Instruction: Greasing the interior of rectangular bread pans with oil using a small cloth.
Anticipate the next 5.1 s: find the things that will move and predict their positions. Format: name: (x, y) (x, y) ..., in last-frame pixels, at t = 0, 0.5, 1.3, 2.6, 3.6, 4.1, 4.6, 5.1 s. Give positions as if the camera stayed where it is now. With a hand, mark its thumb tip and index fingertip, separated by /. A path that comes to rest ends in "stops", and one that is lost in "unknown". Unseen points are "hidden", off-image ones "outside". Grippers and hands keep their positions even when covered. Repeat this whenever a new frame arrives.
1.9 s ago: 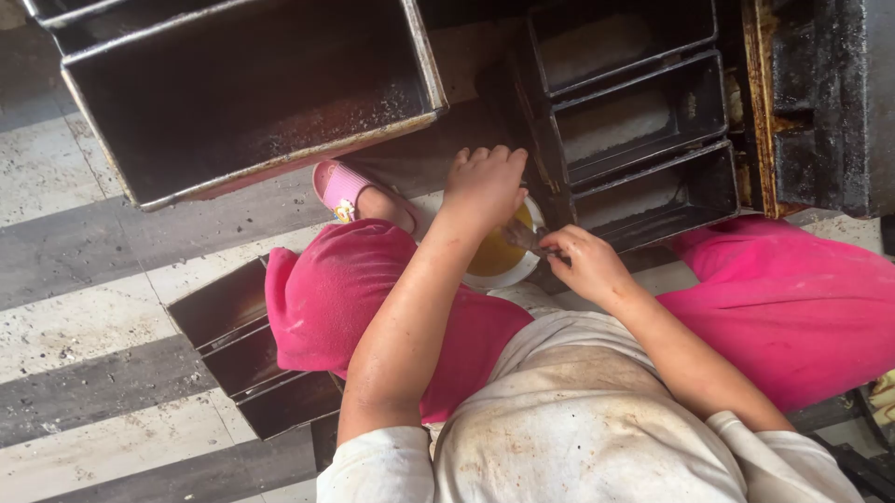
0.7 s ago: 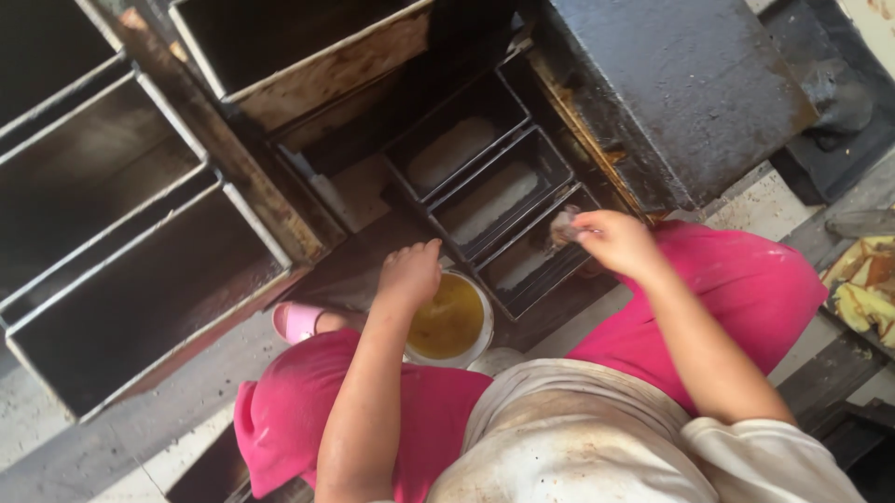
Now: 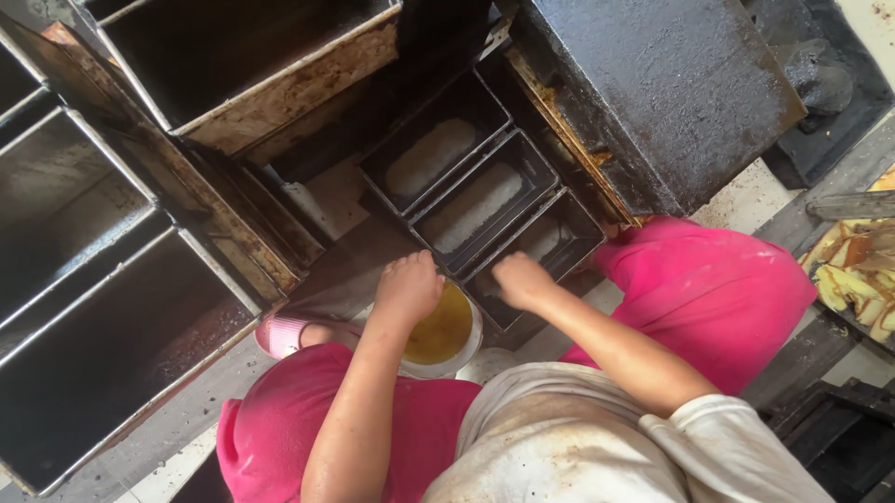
small oily cloth: (489, 285) (495, 287) (504, 289) (521, 278) hidden hidden (517, 242) (608, 251)
black three-compartment bread pan: (481, 201) (481, 201) (481, 201) (481, 201) (466, 211) (464, 211) (479, 224) (456, 230)
left hand: (441, 279)/(424, 260) (440, 280)/(424, 251) (442, 280)/(419, 245) (440, 279)/(418, 242) (442, 261)/(425, 267) (441, 259)/(425, 264) (442, 237)/(420, 247) (407, 266)/(394, 267)
right hand: (507, 285)/(509, 277) (551, 252)/(554, 251) (511, 300)/(503, 293) (528, 278)/(509, 273) (458, 275)/(462, 271) (479, 241)/(488, 233) (511, 228)/(492, 223) (634, 249)/(610, 221)

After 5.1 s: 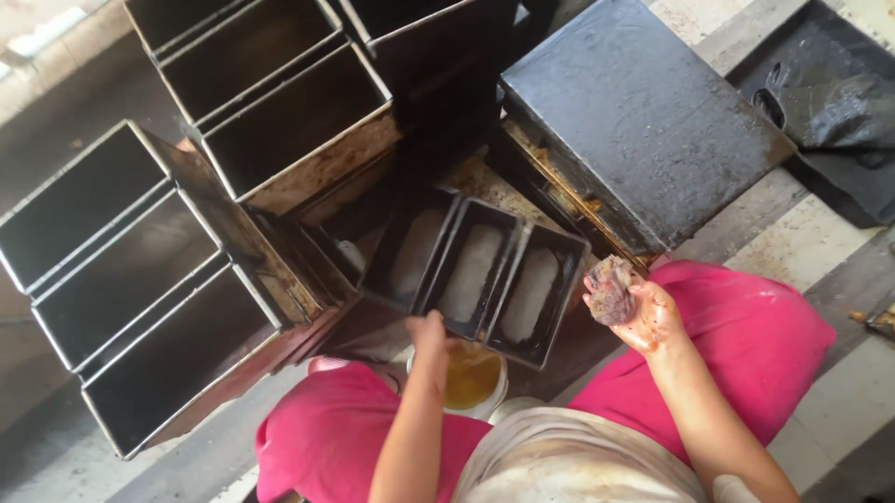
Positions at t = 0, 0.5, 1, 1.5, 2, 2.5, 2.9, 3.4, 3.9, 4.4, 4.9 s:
small oily cloth: (611, 291) (579, 287) (551, 283) (440, 226) (460, 274) (481, 324) (491, 201) (516, 215) (545, 231) (570, 308) (544, 264)
black three-compartment bread pan: (473, 274) (470, 263) (474, 266) (482, 270) (476, 271) (481, 269) (473, 267) (488, 274) (489, 276) (489, 276) (490, 283)
left hand: (437, 309)/(427, 310) (487, 322)/(470, 336) (398, 320)/(380, 311) (415, 318)/(402, 305) (411, 324)/(399, 314) (408, 321)/(396, 309) (401, 318)/(390, 306) (408, 318)/(394, 309) stops
right hand: (635, 288)/(613, 262) (598, 296)/(578, 256) (558, 258)/(540, 257) (442, 217)/(440, 208) (412, 261)/(430, 258) (474, 339)/(473, 288) (474, 204)/(484, 217) (519, 318)/(533, 302) (553, 233)/(550, 229) (571, 313)/(563, 300) (564, 333)/(573, 336)

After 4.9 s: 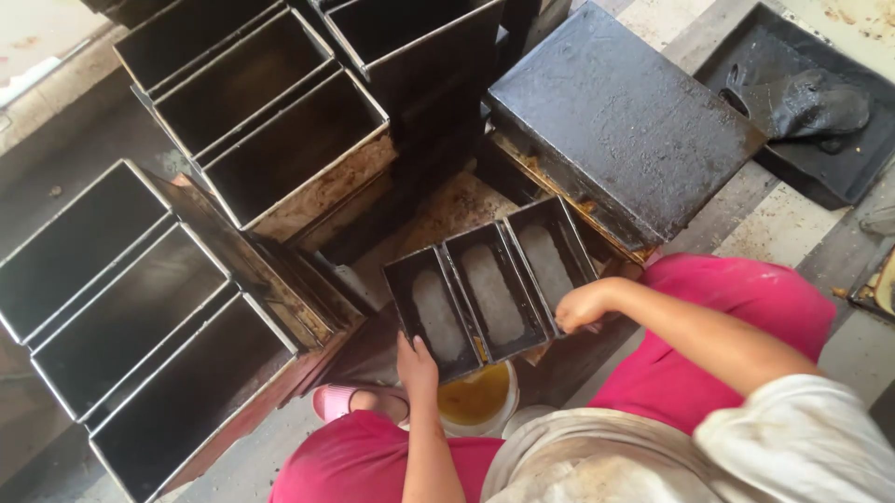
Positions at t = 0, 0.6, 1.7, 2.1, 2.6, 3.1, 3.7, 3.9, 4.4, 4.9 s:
small oily cloth: (544, 265) (511, 223) (478, 257) (474, 242) (489, 234) hidden hidden hidden hidden hidden
black three-compartment bread pan: (494, 289) (485, 288) (504, 287) (507, 286) (505, 289) (502, 285) (505, 287) (505, 280) (508, 281) (501, 269)
left hand: (416, 335)/(400, 325) (410, 335)/(396, 327) (422, 335)/(409, 328) (426, 334)/(416, 326) (424, 338)/(415, 329) (422, 336)/(413, 326) (422, 331)/(411, 320) (423, 331)/(409, 322) (428, 325)/(418, 315) (427, 321)/(416, 308)
right hand: (570, 330)/(579, 333) (512, 219)/(518, 212) (488, 247)/(477, 240) (469, 241)/(467, 234) (494, 232)/(494, 226) (500, 315)/(494, 316) (523, 348)/(529, 344) (512, 347)/(528, 346) (445, 292)/(442, 288) (510, 338)/(511, 340)

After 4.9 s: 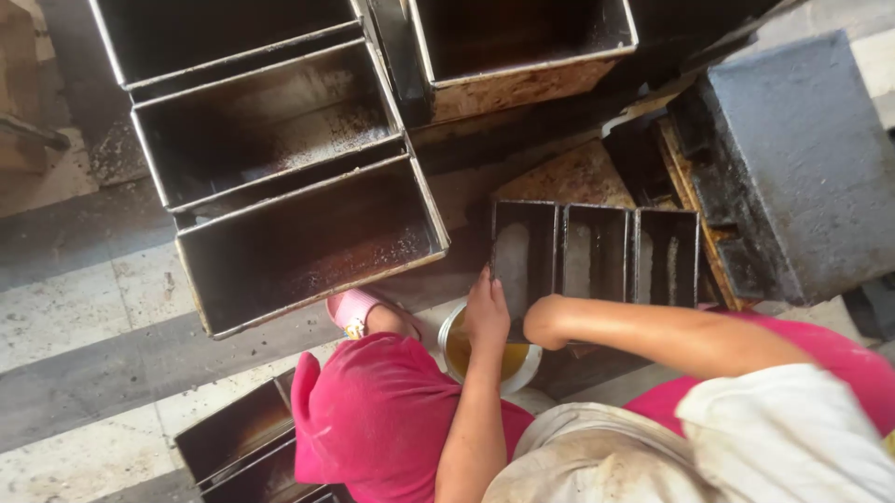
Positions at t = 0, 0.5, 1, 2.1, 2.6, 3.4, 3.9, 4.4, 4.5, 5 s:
black three-compartment bread pan: (596, 268) (591, 280) (586, 277) (580, 282) (585, 289) (595, 277) stops
left hand: (495, 281)/(486, 264) (491, 284)/(486, 266) (487, 286)/(484, 269) (478, 300)/(477, 284) (485, 299)/(485, 283) (495, 296)/(494, 278) (493, 295)/(491, 277) (491, 298)/(488, 281) stops
right hand: (561, 334)/(555, 336) (505, 343)/(503, 347) (507, 342)/(495, 345) (485, 321)/(483, 319) (483, 341)/(478, 333) (501, 225)/(520, 220) (511, 223)/(518, 214) (504, 246)/(512, 234) (500, 253)/(504, 243) (498, 326)/(498, 326)

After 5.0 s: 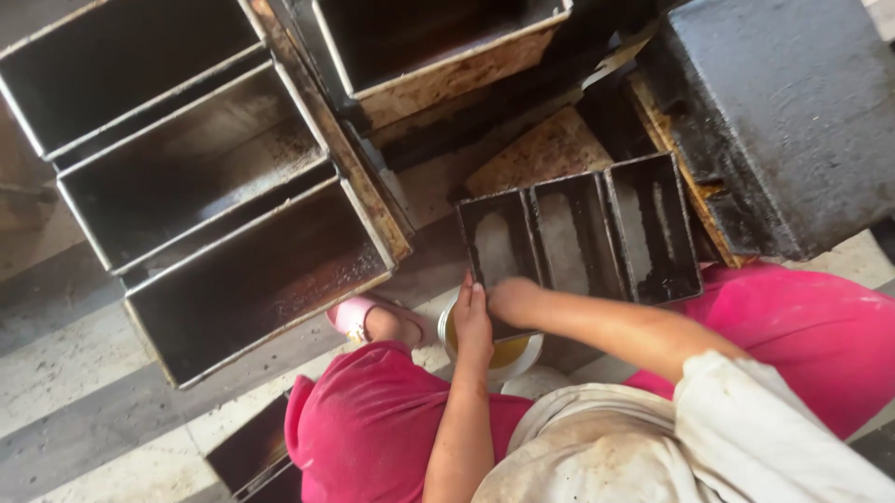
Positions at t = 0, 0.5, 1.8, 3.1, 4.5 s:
small oily cloth: hidden hidden hidden (567, 300) (675, 253)
left hand: (478, 286)/(473, 269) (476, 287)/(472, 269) (463, 284)/(459, 267) (458, 275)/(452, 262) (565, 315)/(566, 311)
right hand: (495, 309)/(496, 309) (502, 289)/(505, 289) (559, 269)/(550, 262) (579, 299)/(569, 297) (698, 252)/(689, 233)

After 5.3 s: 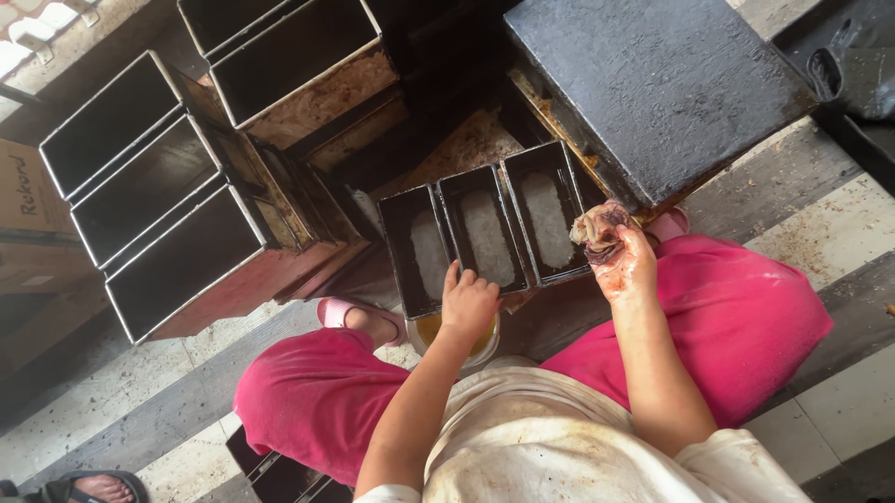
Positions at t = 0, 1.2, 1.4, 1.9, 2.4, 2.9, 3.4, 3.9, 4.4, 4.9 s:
small oily cloth: (600, 231) (600, 235) (621, 250) (596, 271) (568, 287) (580, 275) (583, 250) (595, 251) (606, 241) (653, 236)
black three-compartment bread pan: (485, 231) (484, 228) (479, 214) (521, 146) (700, 70) (706, 55) stops
brown-stained three-compartment bread pan: (154, 193) (154, 193) (154, 193) (154, 193) (154, 193) (154, 193) (178, 187) (205, 224) (281, 247) (497, 175)
left hand: (497, 301)/(487, 297) (488, 297)/(482, 294) (476, 254)/(462, 256) (447, 150)/(427, 165) (642, 117)/(615, 109) (431, 173)/(412, 127) (261, 287)/(227, 280) (228, 268)/(209, 288) (147, 219)/(146, 244) (525, 228)/(511, 238)
right hand: (621, 227)/(607, 209) (624, 227)/(613, 211) (655, 235)/(638, 217) (620, 256)/(603, 244) (584, 273)/(573, 261) (596, 263)/(583, 253) (596, 235)/(582, 223) (612, 240)/(602, 229) (625, 231)/(613, 220) (680, 239)/(674, 233)

